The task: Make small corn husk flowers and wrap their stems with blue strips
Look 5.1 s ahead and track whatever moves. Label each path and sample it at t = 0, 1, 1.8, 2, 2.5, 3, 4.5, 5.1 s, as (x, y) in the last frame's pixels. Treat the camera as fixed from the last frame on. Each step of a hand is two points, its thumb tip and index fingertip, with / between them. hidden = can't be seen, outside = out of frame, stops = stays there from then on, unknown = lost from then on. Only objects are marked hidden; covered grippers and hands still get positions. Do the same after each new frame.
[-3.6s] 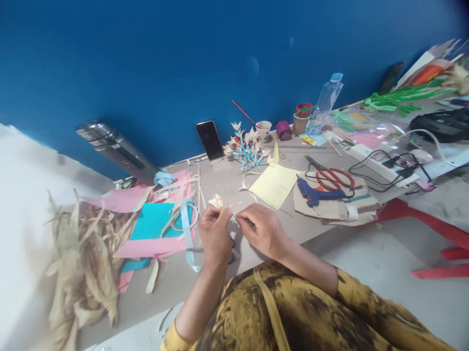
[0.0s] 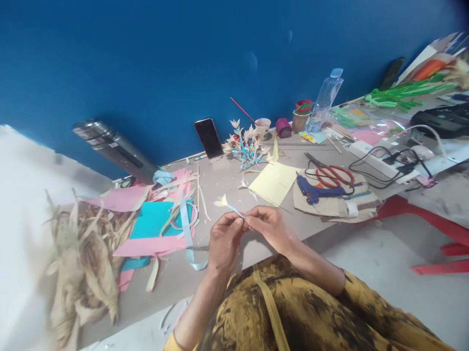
small corn husk flower with blue-wrapped stem: (232, 209) (230, 210) (253, 187) (260, 183) (277, 181) (279, 180) (271, 176) (235, 186)
blue hot glue gun: (316, 192) (316, 192) (322, 182) (329, 181) (336, 199) (333, 202) (311, 198) (308, 199)
left hand: (244, 219)/(241, 219) (240, 215)/(237, 223) (264, 194)/(256, 202) (272, 187)/(262, 195) (289, 186)/(278, 193) (292, 187)/(278, 193) (284, 184)/(275, 188) (245, 192)/(239, 197)
right hand: (246, 221)/(244, 225) (287, 198)/(282, 200) (332, 190)/(323, 180) (334, 194)/(327, 181) (329, 210)/(326, 204) (328, 212)/(327, 208) (327, 202)/(314, 191) (319, 195)/(313, 197)

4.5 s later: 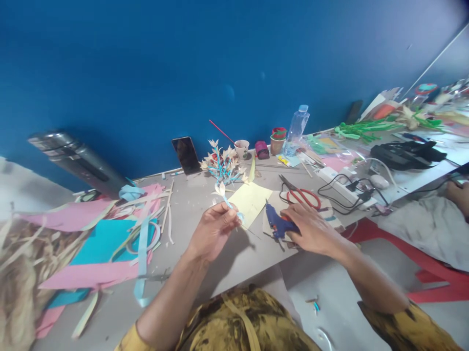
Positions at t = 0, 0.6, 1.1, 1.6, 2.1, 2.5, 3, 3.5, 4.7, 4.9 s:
small corn husk flower with blue-wrapped stem: (229, 202) (196, 209) (147, 216) (110, 233) (149, 240) (146, 238) (164, 239) (173, 240) (178, 238) (179, 237)
left hand: (238, 212)/(234, 214) (205, 217)/(200, 222) (154, 226)/(147, 228) (124, 244)/(118, 245) (156, 254)/(159, 252) (153, 248)/(154, 247) (170, 250)/(169, 252) (175, 251)/(174, 253) (185, 247)/(179, 252) (186, 246)/(179, 252)
right hand: (294, 228)/(283, 216) (282, 222)/(278, 223) (219, 239)/(217, 244) (199, 276)/(201, 280) (163, 253)/(181, 257) (198, 262)/(198, 259) (187, 253)/(194, 247) (185, 256)/(190, 250) (190, 251)/(191, 248) (190, 251)/(193, 247)

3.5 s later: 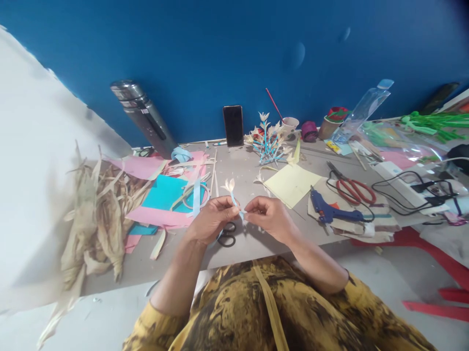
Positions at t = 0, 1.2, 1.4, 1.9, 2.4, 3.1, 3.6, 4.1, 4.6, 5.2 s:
small corn husk flower with blue-wrapped stem: (234, 200) (238, 199) (239, 198) (242, 196) (244, 196) (247, 194) (254, 191) (260, 193) (251, 197) (249, 193)
left hand: (243, 209)/(236, 211) (245, 208)/(237, 212) (246, 208)/(238, 212) (248, 206)/(245, 207) (249, 210)/(245, 214) (251, 208)/(247, 216) (246, 208)/(249, 206) (238, 206)/(233, 216) (245, 200)/(239, 212) (254, 197)/(243, 192)
right hand: (244, 216)/(246, 212) (250, 213)/(249, 210) (250, 213)/(252, 210) (256, 212)/(255, 206) (254, 211)/(256, 207) (252, 217)/(252, 222) (256, 213)/(259, 222) (258, 216)/(260, 224) (258, 223)/(258, 230) (274, 209)/(272, 216)

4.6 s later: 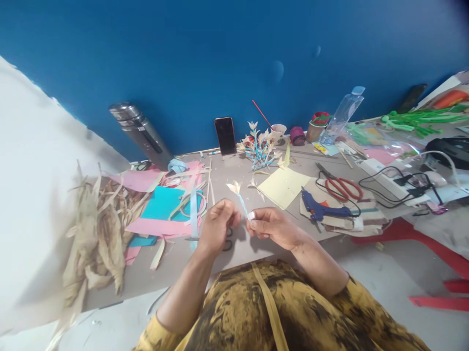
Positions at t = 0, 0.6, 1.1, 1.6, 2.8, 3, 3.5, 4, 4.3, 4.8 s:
small corn husk flower with blue-wrapped stem: (242, 202) (241, 198) (253, 190) (254, 193) (198, 216) (201, 210) (217, 207) stops
black-handled scissors: (225, 240) (225, 240) (225, 240) (225, 240) (246, 215) (246, 233) (251, 243) stops
left hand: (237, 205)/(232, 216) (245, 201)/(235, 198) (259, 195)/(251, 193) (262, 200)/(255, 194) (200, 214)/(197, 217) (202, 209)/(201, 212) (223, 208)/(221, 210) stops
right hand: (249, 224)/(251, 232) (265, 211)/(264, 218) (333, 190)/(342, 193) (341, 182)/(342, 184) (240, 224)/(243, 219) (244, 250)/(247, 247) (251, 263)/(254, 259) (249, 262)/(258, 258) (248, 261)/(259, 257) (250, 263)/(255, 260)

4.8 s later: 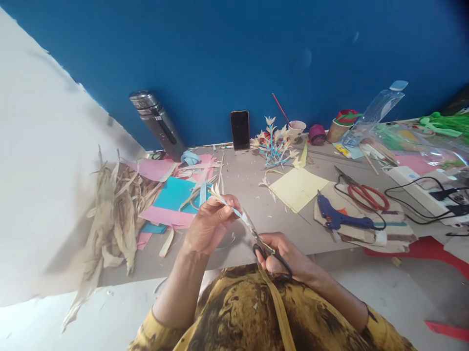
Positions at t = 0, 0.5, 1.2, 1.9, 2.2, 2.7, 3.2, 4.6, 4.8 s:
small corn husk flower with blue-wrapped stem: (229, 204) (225, 206) (226, 207) (234, 214) (233, 216) (223, 211) (224, 205) (252, 187) (263, 181)
black-handled scissors: (262, 248) (263, 248) (266, 256) (271, 249) (273, 246) (271, 243) (267, 229) (279, 205) (279, 205)
left hand: (233, 208)/(231, 208) (232, 212)/(229, 212) (228, 210)/(226, 210) (243, 219)/(238, 217) (241, 220)/(238, 220) (227, 214)/(222, 213) (227, 208)/(223, 205) (250, 190)/(244, 185) (240, 191)/(236, 196)
right hand: (261, 268)/(264, 263) (256, 268)/(273, 262) (270, 283)/(259, 274) (261, 273)/(267, 262) (262, 271)/(274, 260) (254, 254)/(267, 250) (266, 236)/(277, 226) (257, 213)/(258, 219) (264, 205)/(265, 213)

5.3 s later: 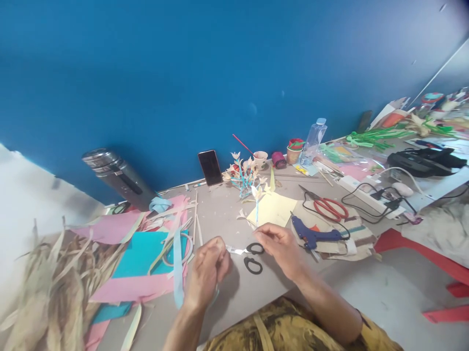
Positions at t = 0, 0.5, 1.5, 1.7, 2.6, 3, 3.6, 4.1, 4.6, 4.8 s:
small corn husk flower with blue-wrapped stem: (257, 207) (237, 226) (234, 227) (234, 226) (242, 234) (249, 233) (260, 226) (265, 223) (250, 229) (251, 228)
left hand: (222, 242)/(219, 264) (226, 244)/(228, 250) (240, 244)/(245, 245) (234, 242)/(242, 240) (252, 254)/(253, 262) (250, 253)/(254, 261) (256, 259)/(253, 266) (252, 260)/(248, 268) (252, 262)/(243, 265) (252, 263)/(244, 268)
right hand: (256, 233)/(255, 240) (243, 254)/(241, 257) (243, 253)/(243, 260) (243, 254)/(244, 260) (248, 248)/(246, 250) (249, 243)/(252, 251) (258, 234)/(259, 240) (264, 230)/(264, 233) (254, 239)/(251, 245) (249, 247)/(252, 252)

